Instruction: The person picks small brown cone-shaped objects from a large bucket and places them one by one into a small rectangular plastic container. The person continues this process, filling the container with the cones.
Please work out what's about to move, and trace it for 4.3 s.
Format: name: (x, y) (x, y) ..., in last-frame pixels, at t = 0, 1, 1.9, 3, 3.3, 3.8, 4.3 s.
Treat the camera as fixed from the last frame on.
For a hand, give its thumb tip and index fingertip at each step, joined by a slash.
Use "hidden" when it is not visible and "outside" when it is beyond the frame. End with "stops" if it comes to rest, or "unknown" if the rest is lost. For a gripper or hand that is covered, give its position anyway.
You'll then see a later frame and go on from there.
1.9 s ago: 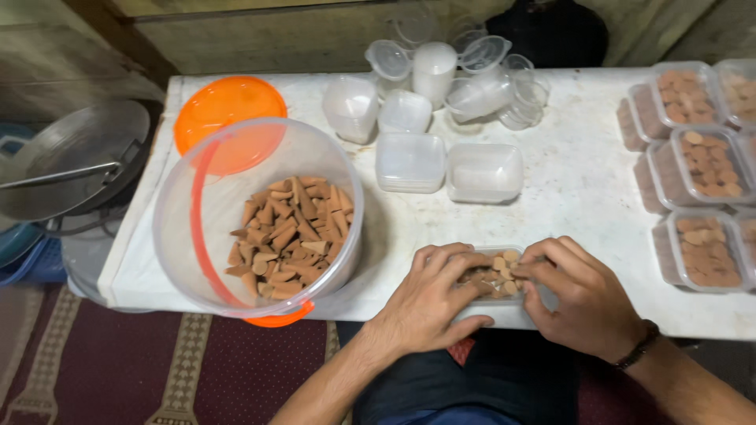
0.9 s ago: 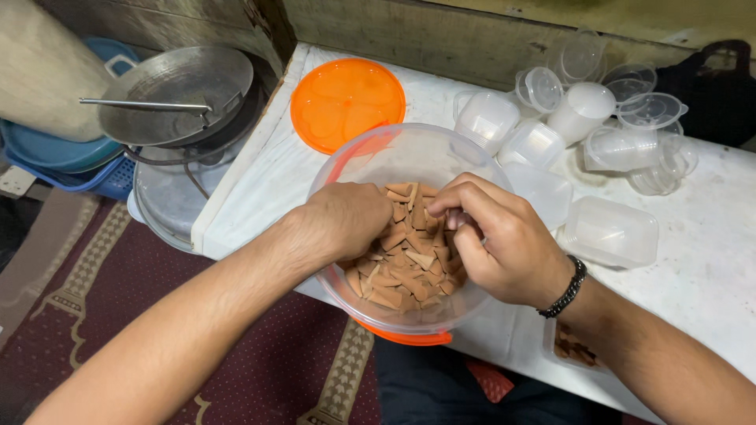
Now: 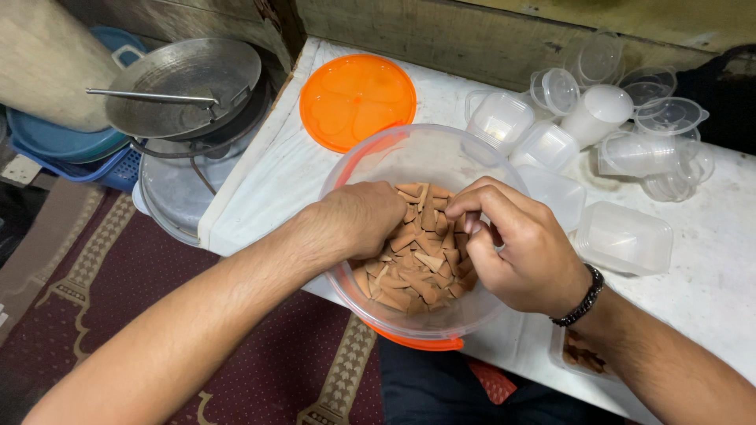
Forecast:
small brown cone: hidden (681, 365) (645, 350) hidden hidden hidden hidden
left hand: (371, 244)/(374, 242) (679, 375)/(680, 364) (631, 365)/(639, 308) (582, 392)/(613, 311) (582, 392)/(612, 313) (584, 393)/(613, 313) (606, 406)/(622, 317)
right hand: (491, 227)/(453, 218) outside (662, 364)/(662, 364) (603, 343)/(609, 347) (606, 346)/(614, 346) (627, 341)/(627, 337) (642, 344)/(640, 339)

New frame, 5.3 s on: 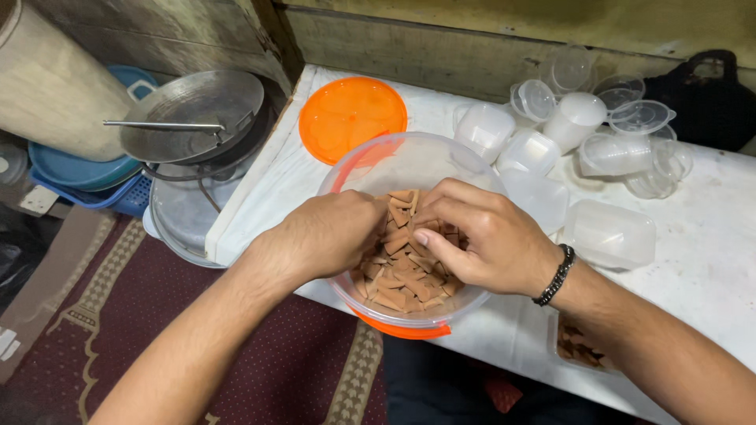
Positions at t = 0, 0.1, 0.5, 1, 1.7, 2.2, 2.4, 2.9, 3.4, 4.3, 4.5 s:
small brown cone: hidden hidden hidden hidden hidden (578, 256) (644, 323) (650, 337) (634, 338) hidden hidden
left hand: (364, 238)/(366, 235) (355, 248)/(365, 232) (362, 259)/(368, 256) (374, 280)/(389, 254) (377, 259)/(379, 254) (560, 299)/(566, 279) (654, 342)/(649, 334) (631, 337)/(638, 331) (610, 356)/(614, 325) (587, 379)/(601, 302) (587, 379)/(601, 302)
right hand: (420, 231)/(416, 227) (421, 230)/(417, 225) (422, 226)/(420, 219) (421, 226)/(425, 218) (424, 225)/(425, 215) (576, 258)/(568, 240) (651, 320)/(623, 303) (662, 350)/(661, 339) (648, 346)/(642, 341) (592, 352)/(598, 355) (594, 351)/(601, 352)

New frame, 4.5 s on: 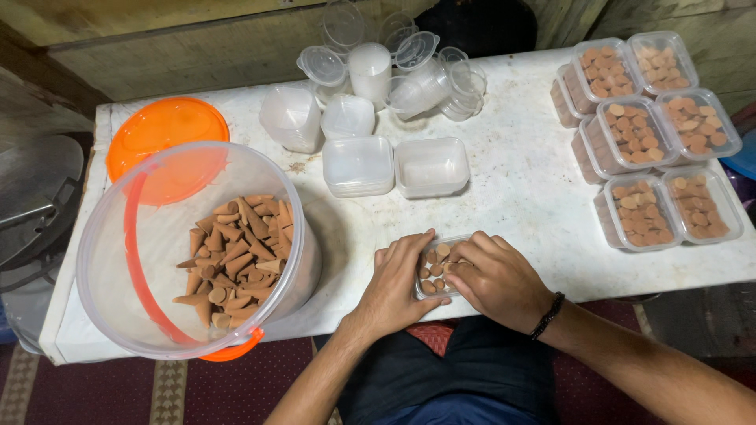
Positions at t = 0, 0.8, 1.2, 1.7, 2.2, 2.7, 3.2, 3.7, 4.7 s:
left hand: (448, 304)/(433, 233) (450, 304)/(433, 235) (449, 306)/(435, 235) (449, 307)/(435, 236) (446, 310)/(433, 238) (447, 307)/(434, 240) (450, 304)/(435, 240) (449, 305)/(436, 241) (180, 268)/(175, 280)
right hand: (449, 276)/(458, 274) (455, 278)/(457, 271) (454, 277)/(459, 274) (462, 273)/(464, 267) (463, 264)/(465, 259) (452, 277)/(459, 277) (450, 275)/(460, 278) (456, 272)/(461, 270) (200, 221)/(189, 221)

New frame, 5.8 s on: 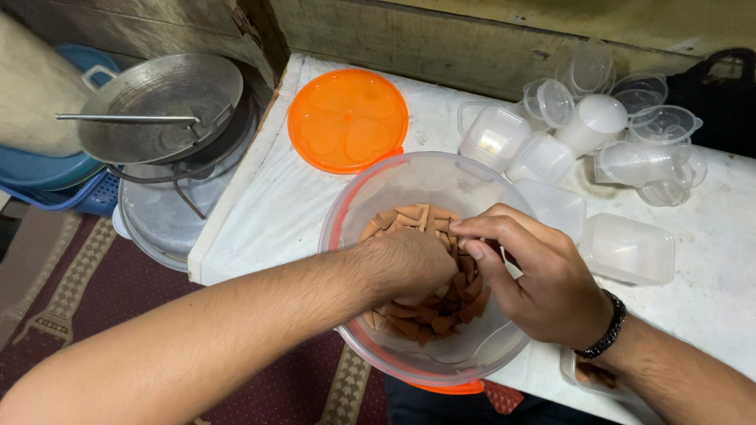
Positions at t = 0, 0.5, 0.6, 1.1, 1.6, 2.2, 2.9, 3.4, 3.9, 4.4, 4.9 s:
small brown cone: hidden hidden hidden hidden (652, 369) (696, 385) hidden hidden hidden hidden hidden
left hand: (407, 297)/(419, 298) (405, 292)/(407, 279) (423, 274)/(412, 261) (393, 274)/(389, 270) (647, 382)/(626, 339) (700, 395)/(694, 373) (620, 358)/(627, 348) (634, 366)/(636, 356) (620, 377)/(619, 369) (620, 378)/(618, 372) (612, 365)/(615, 356)
right hand: (473, 245)/(455, 231) (470, 245)/(455, 232) (471, 244)/(455, 232) (474, 239)/(461, 222) (703, 364)/(701, 340) (727, 394)/(715, 380) (642, 397)/(639, 398) (615, 391)/(617, 390) (651, 407)/(622, 392) (661, 406)/(630, 392) (704, 398)/(667, 380)

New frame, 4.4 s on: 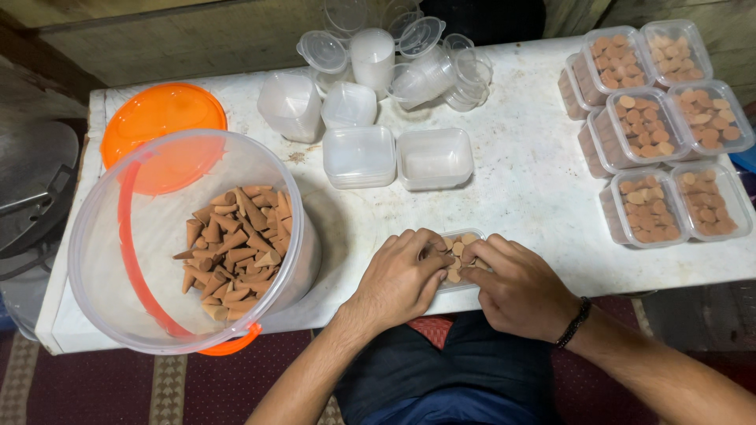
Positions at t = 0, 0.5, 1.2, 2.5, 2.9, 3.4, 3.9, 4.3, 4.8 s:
small brown cone: hidden hidden hidden hidden hidden hidden (300, 264) (453, 281) (455, 264)
left hand: (443, 271)/(445, 267) (425, 263)/(429, 254) (352, 301)/(358, 277) (260, 268)/(286, 259) (276, 245)/(287, 247) (254, 237)/(260, 239) (294, 277)/(301, 264) (447, 290)/(459, 274) (450, 266)/(442, 241)
right hand: (490, 280)/(467, 280) (505, 258)/(478, 256) (461, 219)/(423, 232) (240, 196)/(218, 221) (252, 199)/(224, 221) (242, 194)/(221, 215) (400, 226)/(382, 237) (495, 267)/(481, 273) (463, 268)/(460, 272)

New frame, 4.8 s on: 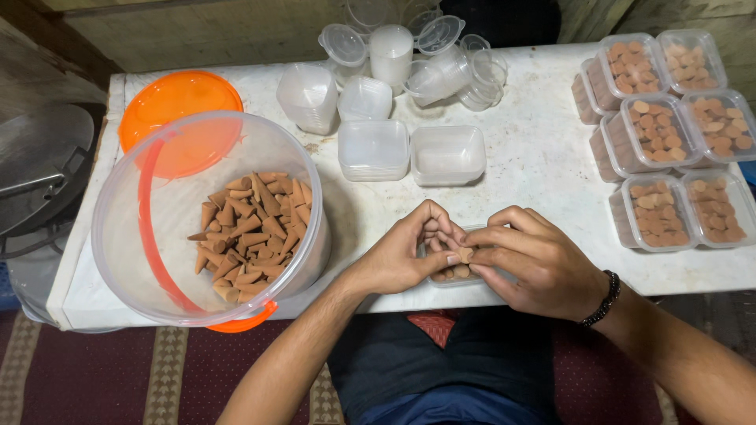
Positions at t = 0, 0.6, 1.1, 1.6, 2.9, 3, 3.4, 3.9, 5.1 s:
left hand: (459, 258)/(452, 233) (442, 303)/(440, 216) (450, 299)/(438, 213) (450, 300)/(438, 212) (445, 315)/(437, 219) (447, 321)/(438, 231) (232, 276)/(242, 275) (229, 274)/(239, 284) (242, 283)/(247, 284)
right hand: (473, 258)/(470, 263) (448, 257)/(458, 258) (443, 259)/(454, 259) (451, 251)/(461, 256) (477, 232)/(463, 241) (490, 224)/(455, 231) (332, 187)/(305, 218) (264, 195)/(230, 209) (268, 201)/(237, 211)

